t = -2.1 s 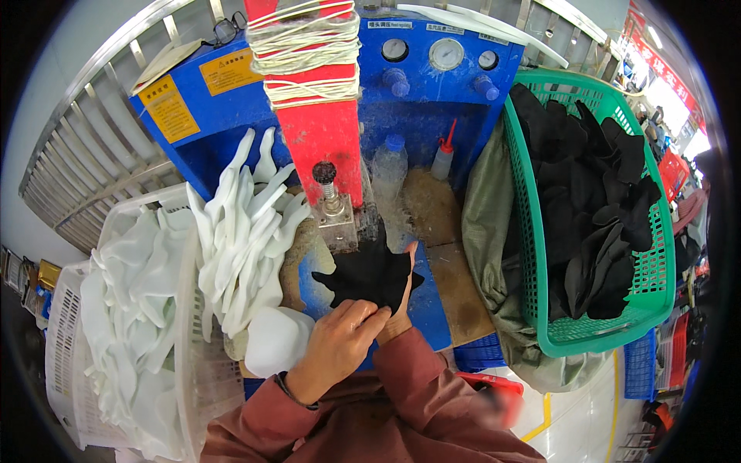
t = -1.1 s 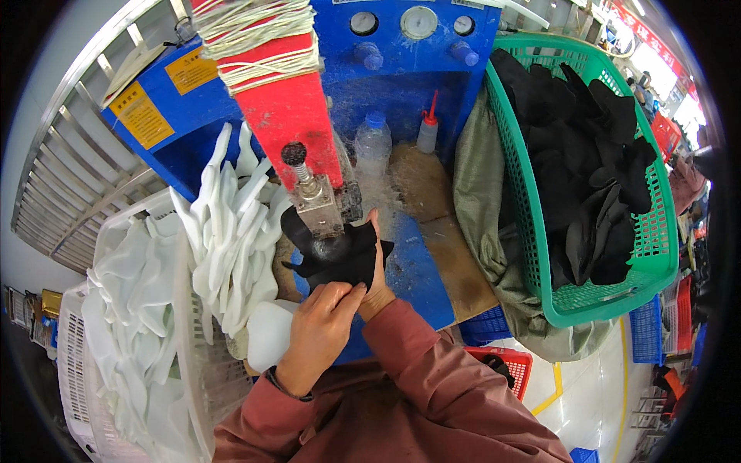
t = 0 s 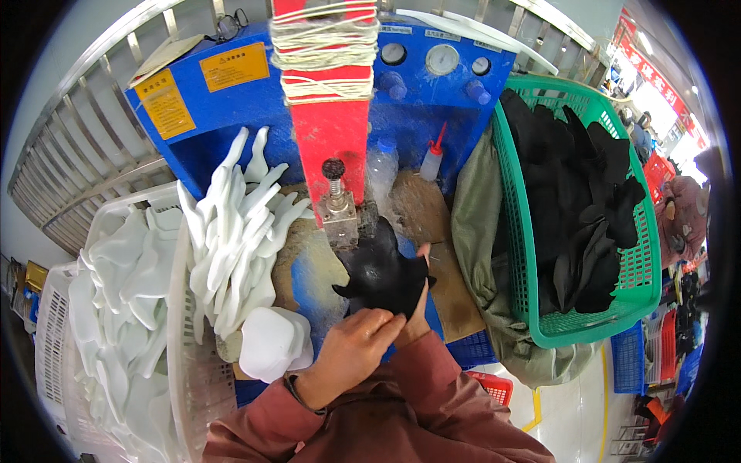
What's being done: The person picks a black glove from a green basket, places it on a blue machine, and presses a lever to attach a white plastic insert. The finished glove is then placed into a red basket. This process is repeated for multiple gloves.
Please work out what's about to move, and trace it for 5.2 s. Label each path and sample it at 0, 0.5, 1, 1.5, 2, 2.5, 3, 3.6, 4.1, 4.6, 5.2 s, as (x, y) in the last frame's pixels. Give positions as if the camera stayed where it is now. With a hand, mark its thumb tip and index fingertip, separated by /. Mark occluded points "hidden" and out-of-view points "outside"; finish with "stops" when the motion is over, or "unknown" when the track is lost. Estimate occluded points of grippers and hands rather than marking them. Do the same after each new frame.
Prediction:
black fabric piece: (383, 275) (378, 278) (375, 296) (353, 295) (367, 300) (383, 322) (381, 328) (377, 328) (379, 327) (376, 323) (381, 328)
white flat insert: (269, 344) (269, 344) (269, 344) (282, 347) (264, 347) (350, 324) (352, 317) (352, 313) (358, 310) stops
left hand: (385, 333)/(401, 318) (387, 334)/(401, 323) (263, 333)/(262, 311) (260, 321)/(266, 311) (236, 332)/(234, 325) (316, 305)/(315, 298) (322, 292)/(320, 286) (322, 284)/(321, 280) (323, 281)/(321, 278) (340, 298)/(340, 283) (361, 310)/(364, 293)
right hand: (425, 245)/(372, 236) (415, 245)/(364, 233) (411, 260)/(361, 254) (370, 261)/(333, 264) (400, 266)/(349, 264) (397, 285)/(340, 290) (393, 293)/(344, 296) (385, 296)/(346, 299) (386, 296)/(347, 299) (382, 300)/(347, 296) (376, 307)/(347, 302)

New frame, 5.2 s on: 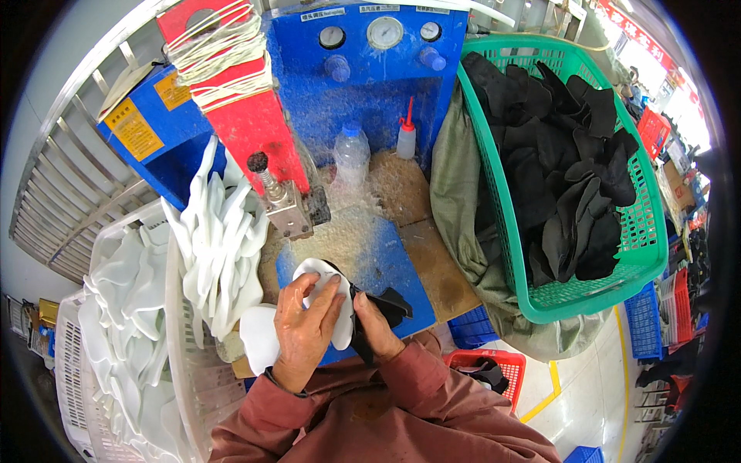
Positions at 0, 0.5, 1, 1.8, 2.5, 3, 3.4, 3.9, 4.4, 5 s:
black fabric piece: (361, 315) (368, 319) (383, 339) (361, 322) (369, 334) (392, 317) (408, 309) (413, 338) (413, 362) (496, 385)
white flat insert: (328, 299) (339, 292) (357, 296) (327, 287) (320, 301) (342, 269) (375, 267) (377, 304) (406, 316) (504, 378)
left hand: (337, 298)/(335, 280) (340, 304)/(344, 286) (324, 304)/(322, 300) (306, 290)/(303, 285) (338, 286)/(322, 241) (414, 352)/(381, 314) (385, 355)/(385, 328) (358, 323)/(363, 306) (398, 335)/(398, 313) (362, 352)/(366, 336)
right hand: (355, 294)/(328, 292) (358, 293)/(338, 292) (402, 282)/(351, 278) (385, 287)/(349, 287) (371, 364)/(356, 310) (386, 299)/(361, 281) (420, 295)/(390, 281) (432, 326)/(394, 322) (437, 352)/(424, 341) (509, 384)/(506, 381)

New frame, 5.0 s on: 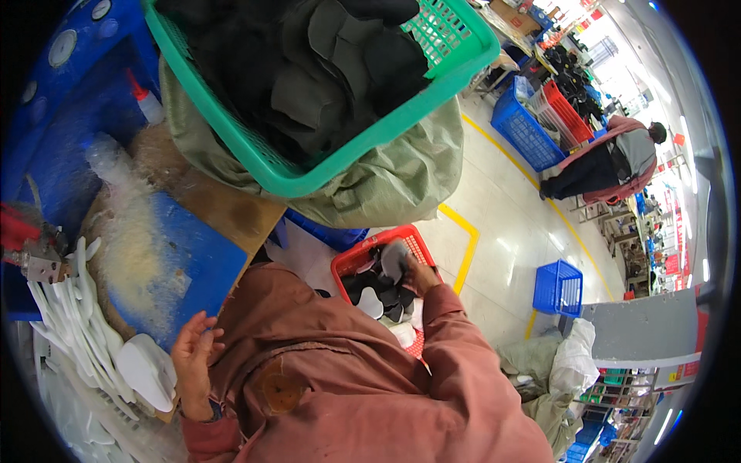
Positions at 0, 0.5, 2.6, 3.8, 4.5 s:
white flat insert: (394, 259) (390, 288) hidden hidden hidden
black fabric piece: hidden hidden (229, 143) (157, 239) (174, 264)
left hand: (208, 333)/(203, 314) (235, 320)/(233, 303) (283, 234)/(237, 141) (98, 266)/(115, 254) (136, 296)/(148, 289)
right hand: (405, 261)/(403, 259) (491, 110)/(480, 95) (301, 144)/(298, 125) (271, 209)/(260, 178) (244, 279)/(227, 265)

